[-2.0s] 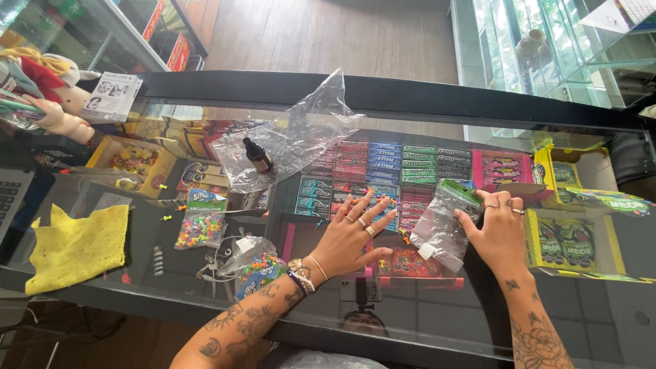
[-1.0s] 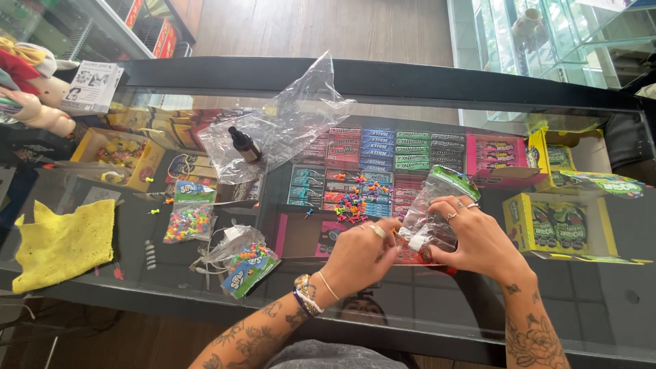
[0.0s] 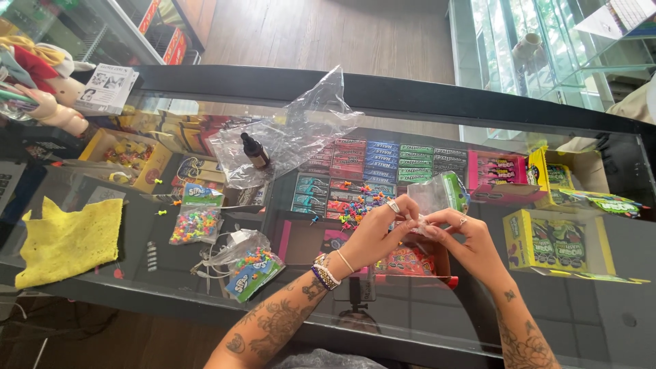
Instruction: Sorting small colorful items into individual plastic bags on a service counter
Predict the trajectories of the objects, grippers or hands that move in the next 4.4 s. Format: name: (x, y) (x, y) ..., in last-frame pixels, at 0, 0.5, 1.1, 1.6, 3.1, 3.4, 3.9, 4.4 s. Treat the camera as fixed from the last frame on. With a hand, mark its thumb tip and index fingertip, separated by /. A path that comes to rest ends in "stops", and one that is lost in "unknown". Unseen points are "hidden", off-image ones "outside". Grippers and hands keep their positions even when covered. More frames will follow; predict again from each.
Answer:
clear plastic bag with green header: (438, 199) (462, 199) (434, 201) (421, 198) (411, 238) (416, 235) (420, 227) (425, 230)
left hand: (414, 222)/(417, 219) (405, 225)/(425, 208) (396, 218)/(402, 182) (372, 212)/(386, 208) (383, 245)/(390, 232) (380, 240)/(389, 231) (359, 240)/(350, 201) (320, 237)/(338, 208)
right hand: (430, 228)/(421, 224) (441, 227)/(441, 229) (472, 210)/(474, 204) (465, 208)/(471, 200) (388, 240)/(409, 214) (400, 234)/(415, 218) (408, 226)/(434, 210) (412, 228)/(450, 209)

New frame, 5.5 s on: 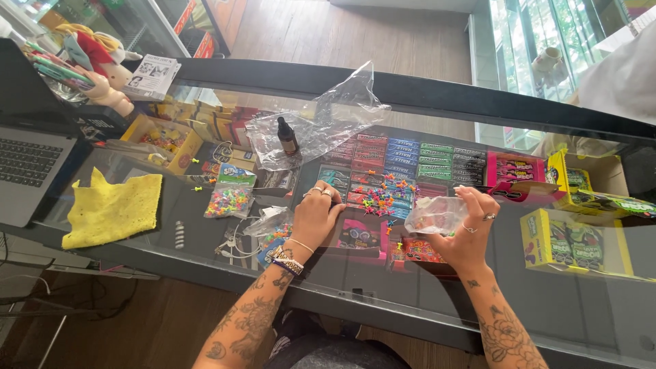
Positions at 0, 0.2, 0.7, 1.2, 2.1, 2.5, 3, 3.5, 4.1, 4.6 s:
clear plastic bag with green header: (438, 215) (438, 214) (440, 210) (435, 216) (430, 183) (428, 182) (444, 190) (490, 188) (570, 206) (572, 206)
left hand: (346, 208)/(338, 205) (353, 205)/(346, 201) (416, 216)/(417, 208) (424, 226)/(421, 221) (395, 198)/(393, 191) (384, 194)/(382, 186) (407, 203)/(409, 198) (366, 188)/(367, 188) (357, 242)/(354, 240) (420, 214)/(420, 210)
right hand: (422, 217)/(461, 192) (423, 215)/(461, 192) (423, 214)/(464, 189) (416, 223)/(450, 191) (459, 210)/(476, 192) (474, 202)/(486, 204) (480, 194)/(487, 185) (523, 201)/(525, 194) (576, 233)/(585, 230) (565, 232)/(569, 225)

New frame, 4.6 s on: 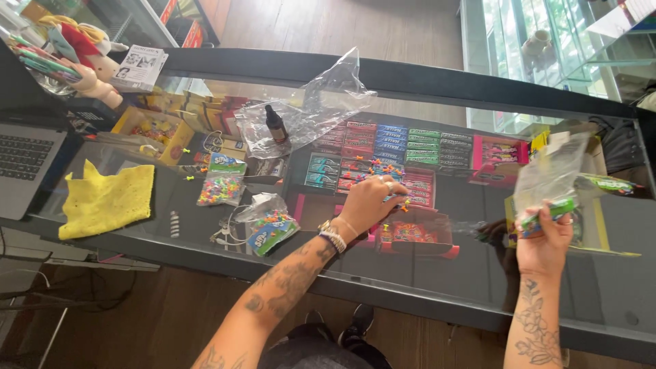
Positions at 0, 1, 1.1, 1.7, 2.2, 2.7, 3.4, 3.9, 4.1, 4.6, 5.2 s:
clear plastic bag with green header: (549, 184) (559, 171) (558, 172) (552, 168) (554, 168) (555, 167) (562, 168) (565, 167) (563, 168) (565, 166) (574, 168)
left hand: (406, 197)/(406, 193) (444, 193)/(434, 181) (435, 188)/(429, 175) (397, 183)/(399, 172) (396, 181)/(396, 184) (415, 190)/(414, 192) (390, 168)/(403, 165) (401, 194)/(405, 199) (402, 200)/(404, 203) (420, 165)/(408, 178) (379, 191)/(383, 189)
right hand: (542, 210)/(547, 203) (551, 197)/(566, 203) (548, 196)/(560, 195) (543, 195)/(551, 192) (546, 195)/(558, 193) (546, 194)/(559, 195) (553, 195)/(564, 193) (555, 196)/(568, 194) (555, 196)/(566, 192) (557, 194)/(569, 191) (558, 195)/(572, 203)

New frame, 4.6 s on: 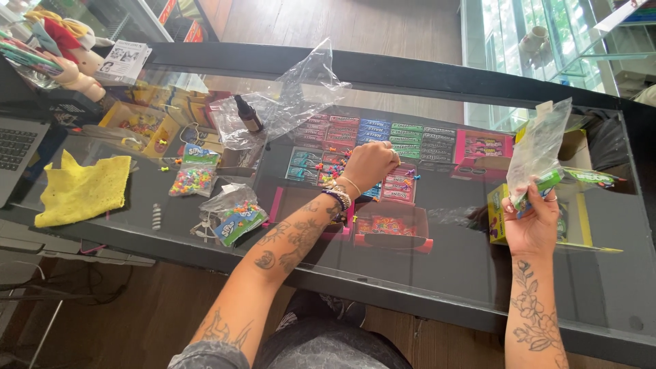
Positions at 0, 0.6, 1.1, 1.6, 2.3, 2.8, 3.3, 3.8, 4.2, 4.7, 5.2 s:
clear plastic bag with green header: (537, 156) (547, 159) (545, 159) (546, 160) (552, 160) (562, 160) (566, 160) (570, 160) (567, 156) (546, 162) (550, 160)
left hand: (396, 156)/(384, 169) (351, 181)/(355, 179) (358, 222)/(359, 215) (386, 193)/(386, 188) (398, 186)/(399, 182) (395, 186)/(395, 178) (404, 183)/(404, 173) (400, 183)/(409, 170) (338, 175)/(345, 170) (357, 201)/(350, 194) (397, 193)/(391, 189)
right hand: (529, 185)/(541, 182) (530, 187)/(544, 195) (529, 188)/(546, 202) (534, 189)/(550, 203) (539, 190)/(547, 186) (544, 192)/(553, 191) (544, 191)/(553, 193) (546, 191)/(555, 187) (541, 188)/(549, 199) (527, 191)/(540, 207) (531, 191)/(541, 199)

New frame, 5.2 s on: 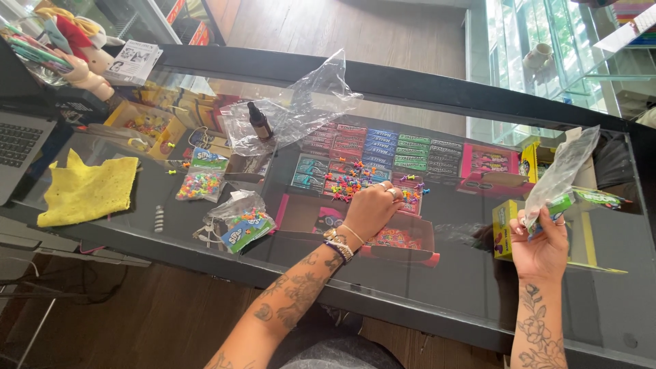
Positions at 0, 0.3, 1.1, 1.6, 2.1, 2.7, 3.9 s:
clear plastic bag with green header: (560, 179) (575, 181) (576, 182) (580, 184) stops
left hand: (405, 205)/(398, 201) (366, 188)/(361, 172) (396, 201)/(402, 188) (399, 206)/(405, 200) (404, 206)/(410, 196) (421, 207)/(419, 181) (404, 196)/(410, 178)
right hand: (540, 208)/(550, 217) (546, 211)/(560, 224) (546, 213)/(559, 229) (549, 213)/(561, 232) (550, 212)/(558, 227) stops

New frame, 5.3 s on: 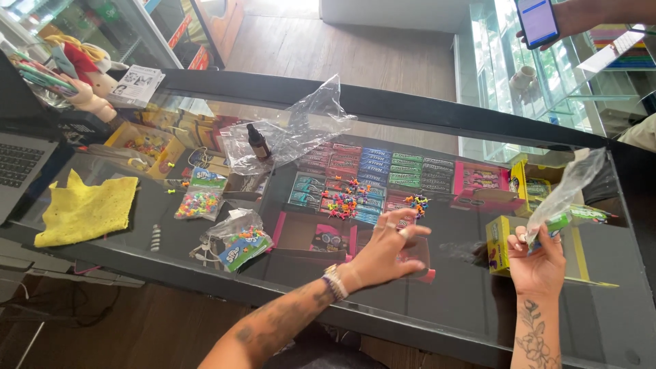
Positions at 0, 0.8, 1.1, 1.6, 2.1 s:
clear plastic bag with green header: (564, 197) (554, 198) (563, 198) (558, 199) (517, 217)
left hand: (421, 267)/(428, 235) (369, 229)/(363, 198) (367, 233)/(361, 199) (315, 205)/(304, 180) (325, 221)/(334, 200)
right hand: (540, 226)/(545, 236) (533, 228)/(540, 238) (538, 229)/(545, 238) (536, 228)/(542, 240) (501, 240)/(518, 233)

